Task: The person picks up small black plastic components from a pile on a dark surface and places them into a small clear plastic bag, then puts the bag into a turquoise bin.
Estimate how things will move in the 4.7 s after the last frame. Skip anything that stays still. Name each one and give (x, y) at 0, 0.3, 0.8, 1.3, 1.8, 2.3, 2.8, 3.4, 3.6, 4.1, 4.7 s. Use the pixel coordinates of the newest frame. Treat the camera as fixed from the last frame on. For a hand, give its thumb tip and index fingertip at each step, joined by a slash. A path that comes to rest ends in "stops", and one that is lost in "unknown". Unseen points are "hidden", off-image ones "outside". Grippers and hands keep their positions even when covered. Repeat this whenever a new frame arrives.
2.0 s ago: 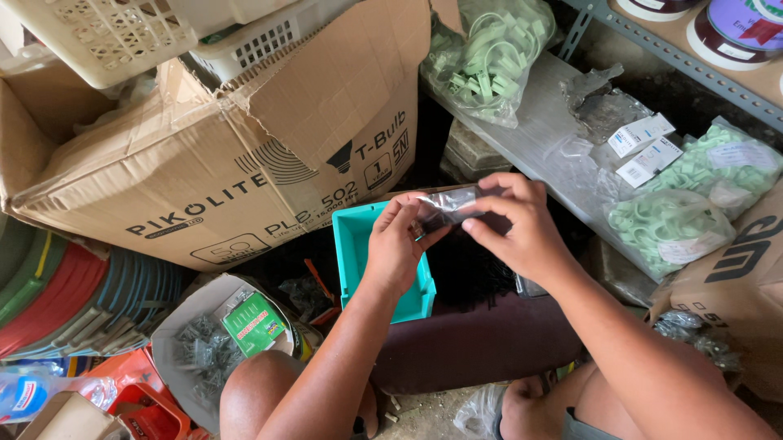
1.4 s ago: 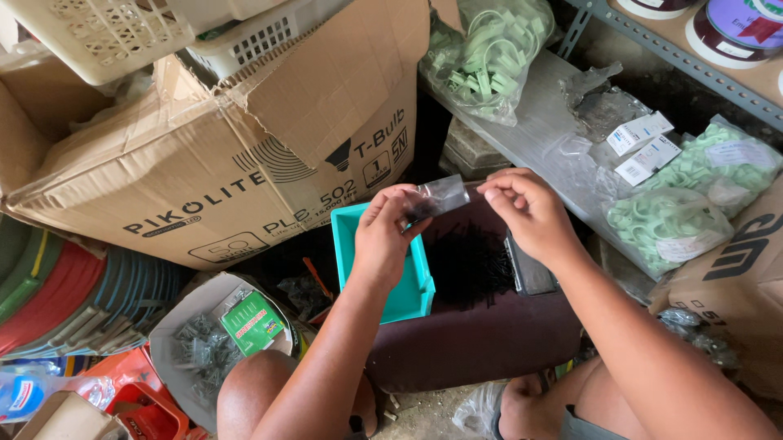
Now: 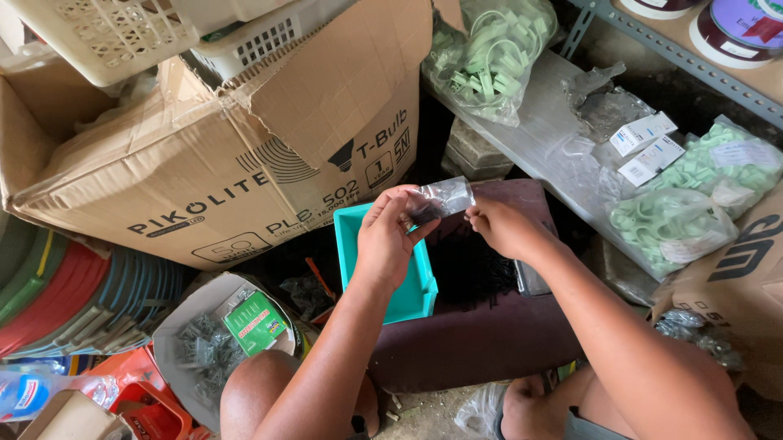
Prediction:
small black component: hidden (482, 185) (501, 184) (468, 203) hidden hidden hidden hidden hidden hidden hidden
left hand: (402, 195)/(413, 190) (403, 196)/(414, 191) (410, 200)/(420, 194) (413, 202)/(424, 196) (419, 203)/(431, 197) (422, 204)/(435, 198) (399, 196)/(409, 189) (400, 195)/(410, 190) (399, 195)/(410, 190) (400, 195)/(411, 189) (416, 203)/(427, 197)
right hand: (475, 217)/(473, 221) (486, 197)/(486, 185) (501, 189)/(506, 175) (475, 210)/(467, 194) (456, 237)/(443, 208) (464, 228)/(461, 217) (481, 214)/(478, 210) (460, 263)/(460, 261) (466, 263)/(450, 254) (484, 200)/(483, 190) (478, 208)/(473, 197)

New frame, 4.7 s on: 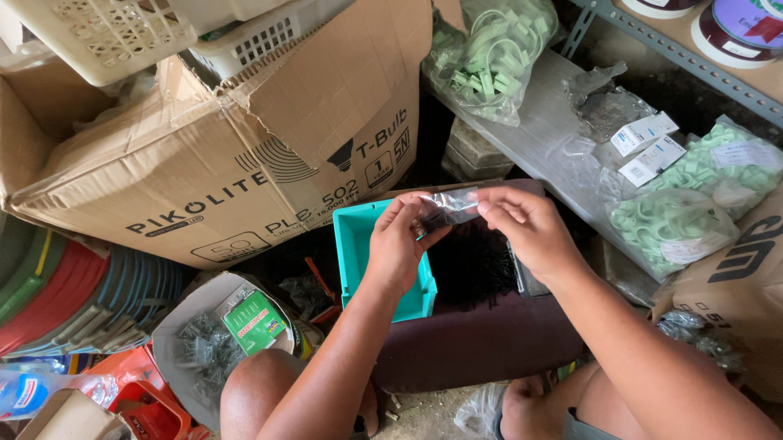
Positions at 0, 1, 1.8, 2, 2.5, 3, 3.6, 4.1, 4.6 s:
small clear plastic bag: (448, 208) (456, 208) (453, 210) (448, 207) (437, 200) (438, 198) (438, 200) (449, 246) (452, 254)
left hand: (415, 203)/(426, 196) (423, 202)/(433, 194) (421, 202)/(432, 197) (414, 200)/(425, 194) (400, 193)/(411, 189) (400, 195)/(411, 190) (399, 196)/(410, 191) (425, 202)/(440, 204) (435, 206)/(449, 211)
right hand: (477, 207)/(472, 196) (467, 232)/(464, 208) (463, 233)/(462, 217) (476, 222)/(478, 216) (473, 244)/(478, 251) (472, 267)/(471, 265) (465, 230)/(468, 224) (487, 208)/(493, 207) (486, 205)/(495, 206)

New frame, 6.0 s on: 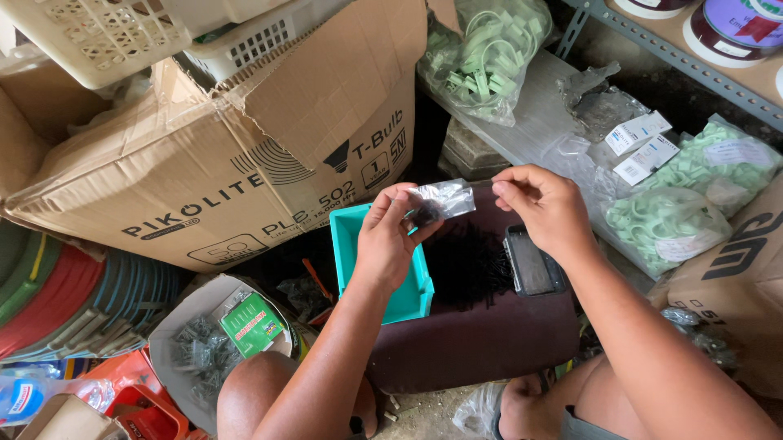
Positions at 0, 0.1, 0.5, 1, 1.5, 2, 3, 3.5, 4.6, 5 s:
small black component: hidden hidden hidden hidden hidden hidden hidden hidden (480, 192) (451, 196)
left hand: (401, 195)/(413, 188) (402, 196)/(413, 188) (410, 200)/(421, 191) (420, 204)/(430, 196) (419, 200)/(431, 192) (399, 193)/(413, 188) (396, 194)/(408, 190) (392, 194)/(405, 189) (409, 202)/(422, 194) (412, 203)/(427, 197)
right hand: (501, 186)/(498, 182) (503, 182)/(499, 178) (491, 191)/(491, 181) (451, 218)/(443, 195) (469, 218)/(466, 207) (466, 226)/(463, 220) (473, 263)/(477, 273) (467, 247)/(459, 243) (487, 194)/(484, 183) (468, 209)/(458, 196)

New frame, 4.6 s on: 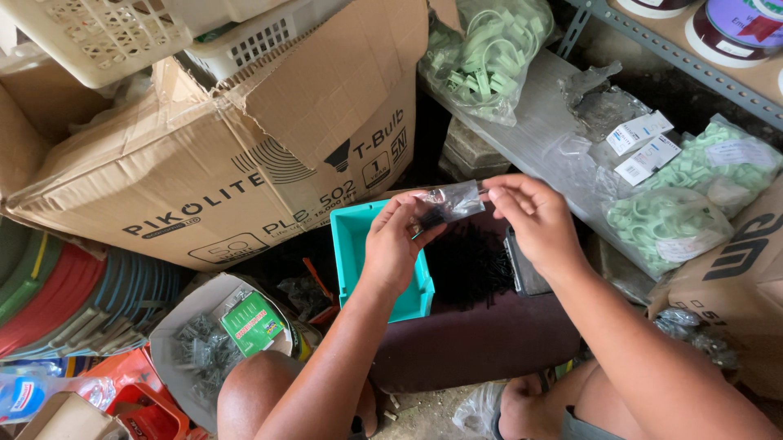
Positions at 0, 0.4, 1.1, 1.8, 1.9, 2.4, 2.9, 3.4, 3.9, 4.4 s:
small black component: (482, 192) (453, 195) hidden hidden hidden hidden hidden hidden hidden hidden
small black component: hidden hidden hidden hidden hidden hidden hidden hidden (480, 178) (456, 197)
right hand: (489, 194)/(486, 183) (470, 209)/(459, 196) (471, 220)/(470, 199) (468, 220)/(470, 218) (482, 205)/(479, 204) (458, 249)/(460, 257) (461, 253)/(457, 251) (456, 251)/(454, 249) (488, 182)/(490, 171) (473, 197)/(464, 187)

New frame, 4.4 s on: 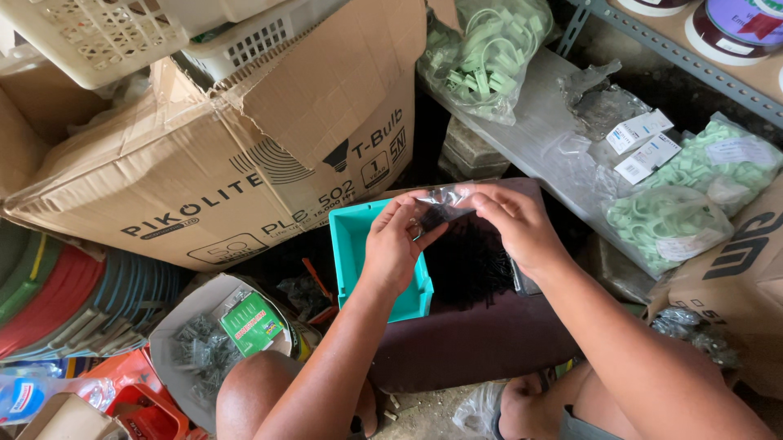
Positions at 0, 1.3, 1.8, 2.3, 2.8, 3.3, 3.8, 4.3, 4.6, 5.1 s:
right hand: (471, 196)/(462, 187) (465, 216)/(467, 214) (474, 231)/(470, 237) (459, 254)/(463, 257) (467, 248)/(470, 258) (452, 213)/(453, 207) (486, 187)/(474, 176) (490, 185)/(483, 179) (483, 191)/(481, 182) (487, 192)/(474, 189)

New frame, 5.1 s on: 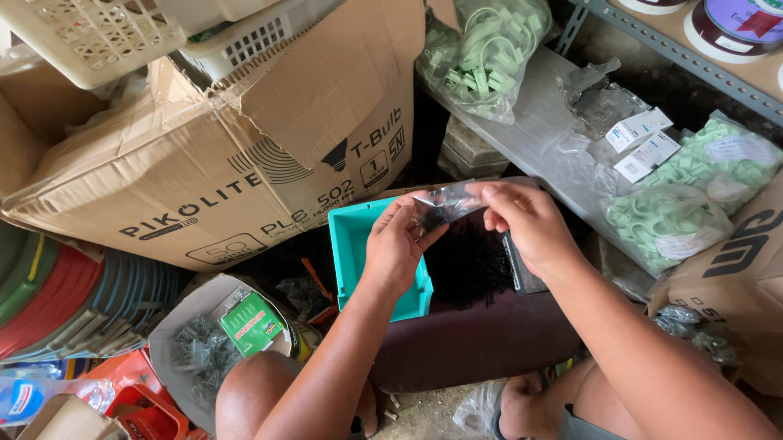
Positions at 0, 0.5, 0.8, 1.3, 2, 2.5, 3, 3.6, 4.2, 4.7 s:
right hand: (486, 191)/(473, 188) (449, 218)/(438, 197) (457, 217)/(452, 206) (466, 232)/(465, 229) (463, 269)/(468, 274) (463, 265)/(463, 267) (469, 198)/(469, 192) (480, 196)/(476, 186) (443, 229)/(435, 201) (463, 213)/(459, 201)

